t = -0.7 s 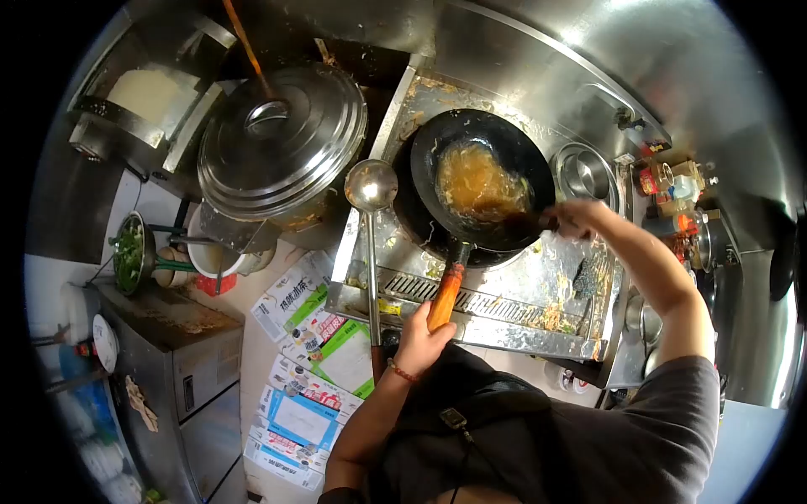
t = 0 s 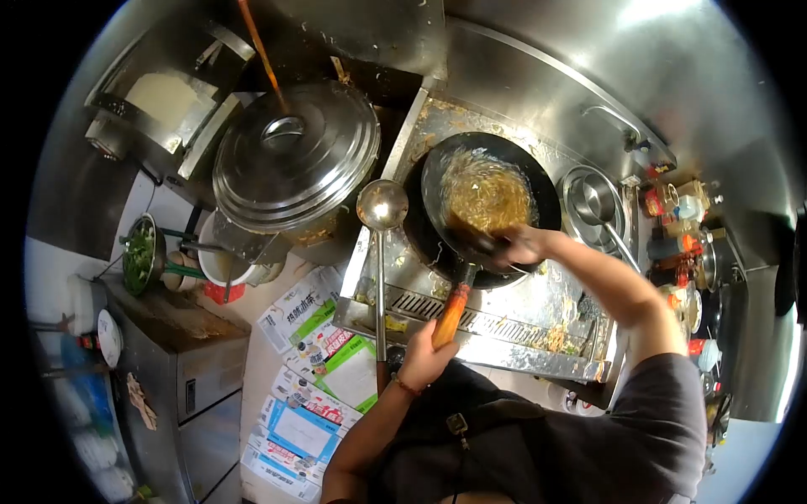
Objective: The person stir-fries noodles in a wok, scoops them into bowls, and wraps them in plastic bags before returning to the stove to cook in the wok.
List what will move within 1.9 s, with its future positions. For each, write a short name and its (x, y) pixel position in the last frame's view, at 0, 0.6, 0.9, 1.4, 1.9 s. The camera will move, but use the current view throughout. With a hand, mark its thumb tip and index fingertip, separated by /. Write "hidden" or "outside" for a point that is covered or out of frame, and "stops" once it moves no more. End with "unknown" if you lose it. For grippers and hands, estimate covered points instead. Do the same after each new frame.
black wok with orange wooden handle: (489, 199) (496, 205) (498, 204) (512, 207) (560, 220)
brown bamboo wok brush: (489, 244) (520, 229) (539, 258) (563, 205) (584, 319)
left hand: (455, 344)/(447, 335) (457, 341)/(450, 336) (457, 342)/(451, 338) (488, 320)/(489, 318) (512, 357)/(508, 342)
right hand: (501, 258)/(491, 236) (526, 250)/(518, 239) (561, 263)/(546, 243) (576, 226)/(568, 200) (593, 345)/(588, 329)

